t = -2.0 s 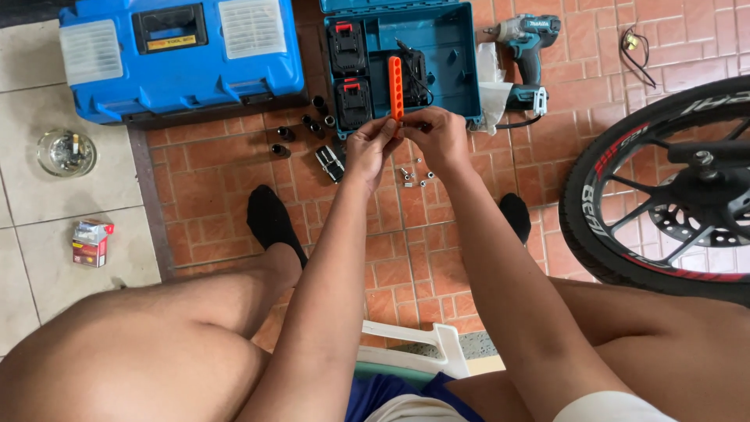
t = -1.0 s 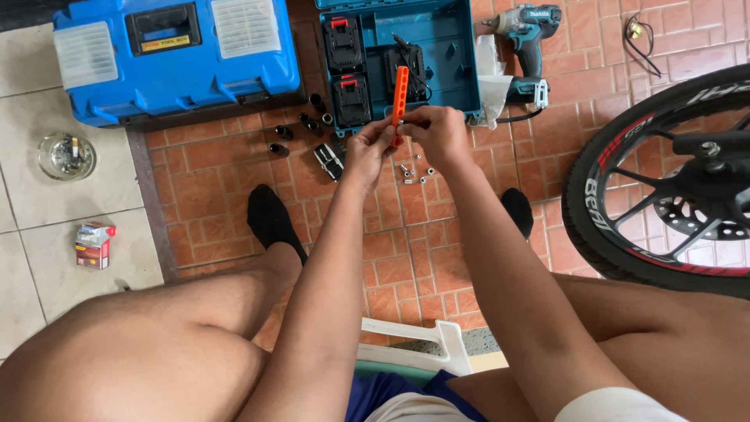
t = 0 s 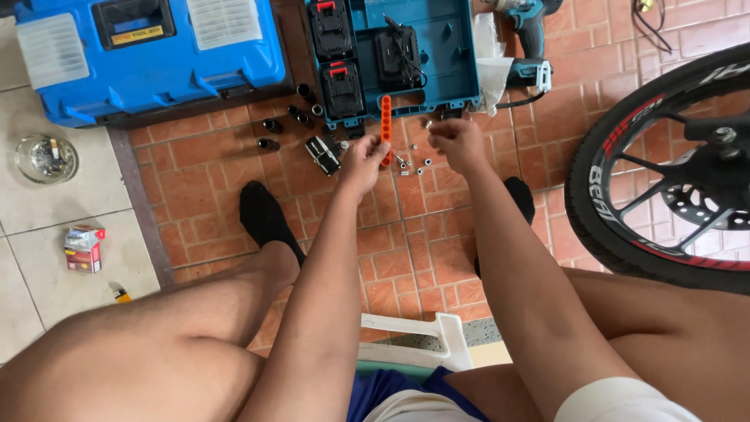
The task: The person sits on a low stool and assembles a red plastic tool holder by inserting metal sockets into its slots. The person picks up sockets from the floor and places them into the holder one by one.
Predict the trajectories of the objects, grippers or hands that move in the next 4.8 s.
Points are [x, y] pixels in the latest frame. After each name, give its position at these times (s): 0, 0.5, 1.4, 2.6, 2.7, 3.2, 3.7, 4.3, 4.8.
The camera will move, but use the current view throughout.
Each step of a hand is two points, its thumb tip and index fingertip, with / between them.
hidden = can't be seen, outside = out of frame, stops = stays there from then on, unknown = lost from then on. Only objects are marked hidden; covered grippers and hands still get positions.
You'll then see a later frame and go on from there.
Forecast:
red plastic socket holder: [386, 130] [395, 143] [375, 76] [368, 89] [366, 90] [389, 76] [423, 99] [427, 92] [429, 89]
medium silver socket: hidden hidden [391, 94] [381, 102] [379, 104] [392, 97] [414, 114] [420, 102] [415, 88]
large silver socket: hidden [434, 164] [395, 102] [390, 114] [389, 117] hidden hidden hidden hidden
left hand: [393, 144]/[390, 144] [400, 157]/[394, 150] [387, 104]/[381, 88] [380, 117]/[373, 100] [379, 117]/[371, 100] [398, 108]/[386, 86] [409, 126]/[413, 102] [397, 108]/[402, 106] [396, 97]/[404, 92]
right hand: [429, 140]/[430, 128] [434, 167]/[427, 162] [394, 108]/[400, 91] [391, 125]/[390, 110] [389, 126]/[390, 110] [393, 123]/[397, 103] [419, 93]/[418, 100] [424, 89]/[424, 80] [436, 73]/[430, 83]

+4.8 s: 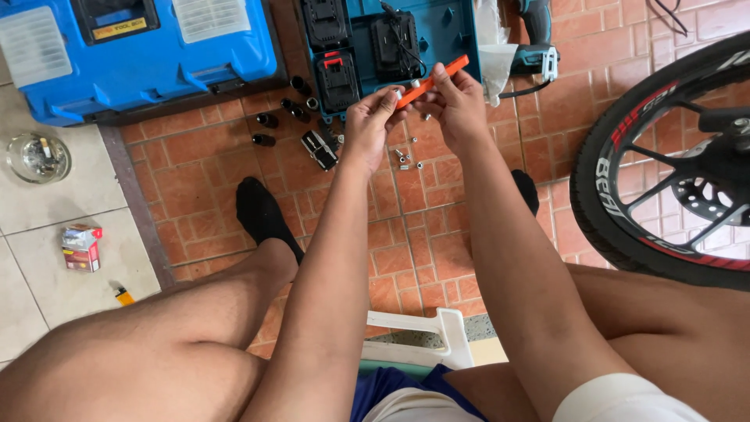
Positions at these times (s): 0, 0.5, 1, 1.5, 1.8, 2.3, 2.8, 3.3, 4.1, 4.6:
red plastic socket holder: [430, 83] [432, 86] [428, 93] [423, 88] [416, 90] [430, 93] [433, 94] [403, 137] [389, 119] [389, 81]
medium silver socket: [415, 83] [415, 85] [409, 103] [402, 98] [395, 102] [412, 107] [416, 111] [405, 122] [388, 139] [392, 102]
large silver socket: hidden [399, 98] hidden hidden hidden hidden hidden hidden [386, 156] [389, 124]
medium silver socket: hidden hidden hidden hidden hidden hidden hidden [423, 166] [414, 138] [393, 113]
left hand: [395, 93]/[403, 86] [395, 94]/[409, 87] [397, 108]/[400, 100] [389, 101]/[391, 99] [387, 105]/[384, 119] [403, 119]/[399, 124] [408, 113]/[412, 115] [391, 158]/[388, 158] [387, 144]/[381, 140] [382, 115]/[383, 104]
right hand: [437, 67]/[431, 78] [437, 74]/[435, 79] [429, 89]/[425, 85] [417, 83]/[417, 82] [411, 84]/[410, 85] [426, 84]/[426, 87] [429, 85]/[424, 83] [425, 158]/[421, 150] [416, 139]/[418, 129] [392, 117]/[395, 110]

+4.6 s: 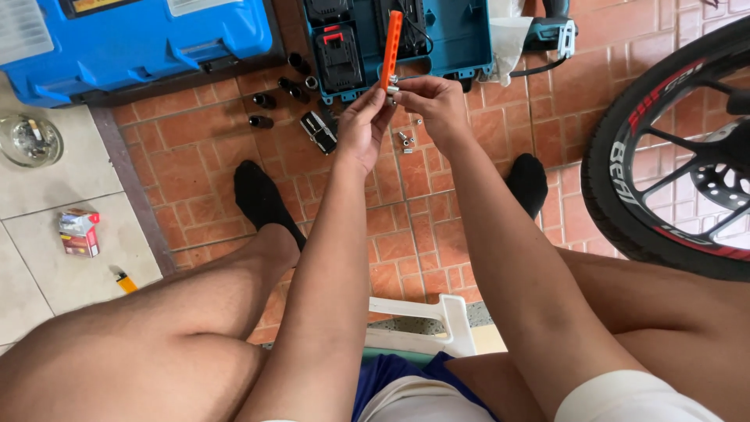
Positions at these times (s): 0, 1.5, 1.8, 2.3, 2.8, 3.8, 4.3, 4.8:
red plastic socket holder: [390, 55] [396, 69] [389, 61] [386, 61] [410, 54] [423, 1] outside [412, 62]
medium silver socket: [394, 79] hidden hidden hidden hidden hidden [416, 45] hidden
large silver socket: [390, 102] [398, 112] [396, 105] hidden hidden [421, 72] [426, 61] [453, 85]
medium silver socket: [394, 90] [403, 82] [410, 78] [395, 87] [406, 81] hidden hidden hidden
left hand: [382, 93]/[384, 80] [393, 106]/[392, 86] [389, 98]/[385, 79] [390, 95]/[382, 78] [394, 92]/[400, 75] [428, 39]/[433, 35] [400, 23]/outside [385, 67]/[319, 28]
right hand: [393, 94]/[396, 87] [401, 82]/[405, 79] [412, 80]/[415, 79] [392, 98]/[397, 89] [397, 93]/[403, 69] [423, 49]/[411, 56] [428, 73]/[434, 29] [428, 94]/[452, 59]

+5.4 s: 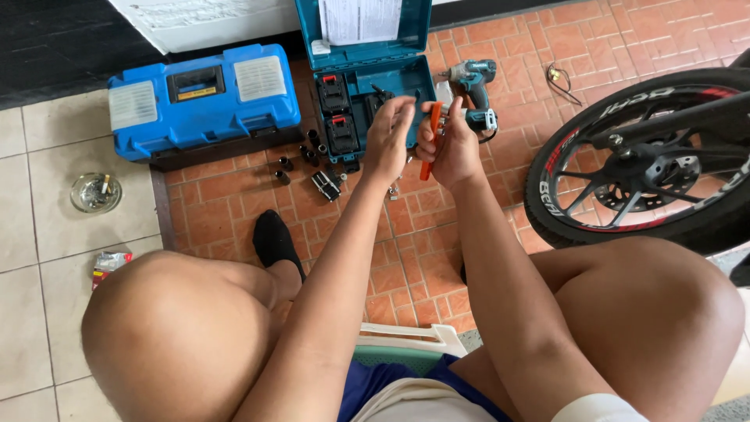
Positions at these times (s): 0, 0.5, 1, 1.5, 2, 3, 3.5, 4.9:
red plastic socket holder: [430, 141] [428, 149] [421, 140] hidden hidden [392, 139] stops
large silver socket: hidden hidden hidden hidden hidden [419, 105] [419, 105] [403, 114]
left hand: [413, 103]/[415, 97] [429, 110]/[438, 108] [417, 126]/[423, 113] [407, 123]/[415, 126] [405, 127]/[408, 138] [385, 103]/[401, 111] [387, 105]/[402, 115] [388, 106]/[397, 118]
right hand: [464, 96]/[424, 106] [446, 107]/[421, 136] [425, 113]/[417, 138] [421, 125]/[415, 139] [416, 128]/[416, 145] [422, 109]/[419, 96] [427, 106]/[422, 96] [408, 116]/[411, 103]

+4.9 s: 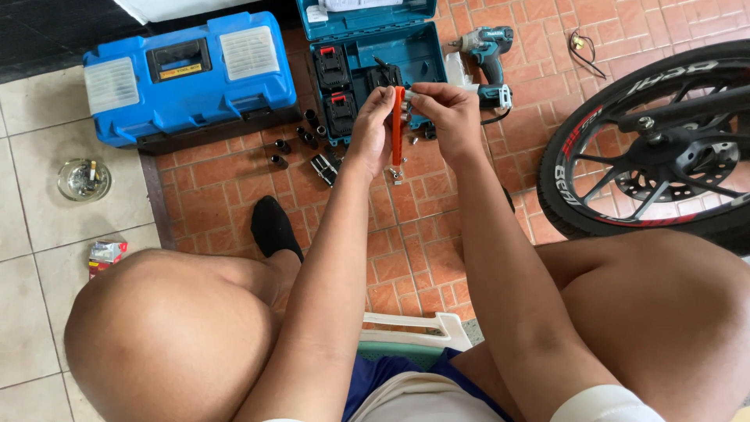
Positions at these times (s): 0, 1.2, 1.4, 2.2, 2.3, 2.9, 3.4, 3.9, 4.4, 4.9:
red plastic socket holder: [397, 125] [401, 108] [397, 127] [407, 127] [402, 136] [381, 176] [379, 184] [379, 179] [378, 117] [384, 101]
medium silver socket: [405, 117] [400, 120] [400, 120] hidden hidden hidden [380, 176] [379, 171] [374, 110] [381, 93]
large silver socket: [408, 95] [406, 98] [406, 98] [393, 135] [392, 139] [386, 156] [380, 164] [377, 158] [368, 91] [373, 72]
medium silver socket: [405, 107] [402, 112] [403, 110] [391, 144] [390, 147] [384, 163] [381, 170] [378, 164] [371, 100] [377, 83]
small silver socket: hidden hidden hidden hidden hidden hidden hidden [404, 165] [399, 109] [405, 94]
left hand: [391, 87]/[401, 100] [401, 88]/[409, 106] [397, 87]/[407, 103] [414, 114]/[415, 129] [414, 119]/[413, 129] [378, 163]/[386, 165] [376, 174]/[383, 175] [376, 168]/[381, 168] [370, 109]/[384, 101] [374, 94]/[390, 83]
right hand: [413, 98]/[416, 83] [406, 99]/[408, 92] [433, 75]/[410, 81] [414, 96]/[408, 103] [416, 104]/[410, 109] [410, 158]/[410, 152] [392, 186]/[398, 173] [390, 162]/[390, 160] [402, 113]/[400, 98] [406, 99]/[412, 82]

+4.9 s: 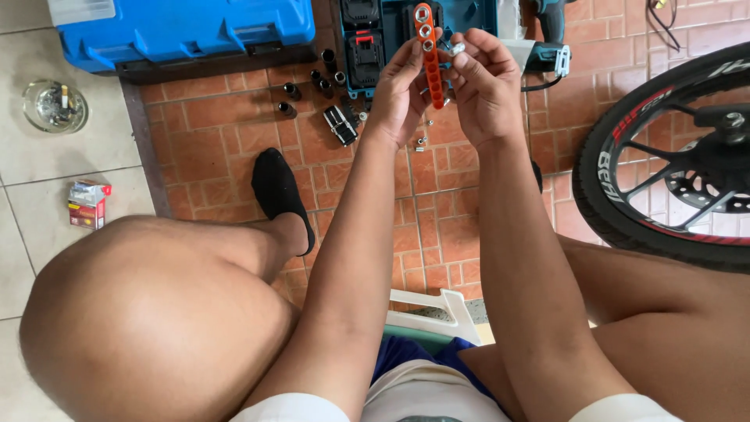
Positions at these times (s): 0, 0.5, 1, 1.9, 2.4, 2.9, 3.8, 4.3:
red plastic socket holder: [430, 56] [434, 51] [430, 50] [425, 43] [424, 44] [419, 47] [418, 48] [411, 49]
medium silver socket: [428, 45] [432, 38] [431, 39] [429, 44] [430, 44] [421, 42] [420, 44] [407, 41]
large silver socket: [422, 14] [425, 7] [416, 13] [415, 23] [416, 22] [405, 23] [403, 24] [390, 22]
medium silver socket: [425, 30] [429, 23] [423, 26] [423, 34] [423, 33] [414, 33] [413, 34] [400, 33]
small silver socket: [457, 49] [450, 48] [438, 49] [440, 58] [441, 64] [443, 70] [443, 76] [442, 77]
left hand: [420, 45]/[441, 33] [422, 41]/[440, 25] [421, 46]/[432, 32] [421, 51]/[429, 31] [423, 50]/[436, 37] [414, 50]/[422, 33] [414, 51]/[419, 34] [403, 50]/[405, 31]
right hand: [458, 57]/[469, 34] [450, 56]/[456, 36] [436, 54]/[442, 47] [437, 63]/[442, 55] [435, 67]/[444, 61] [436, 74]/[447, 64] [438, 79]/[445, 73] [437, 81]/[447, 75]

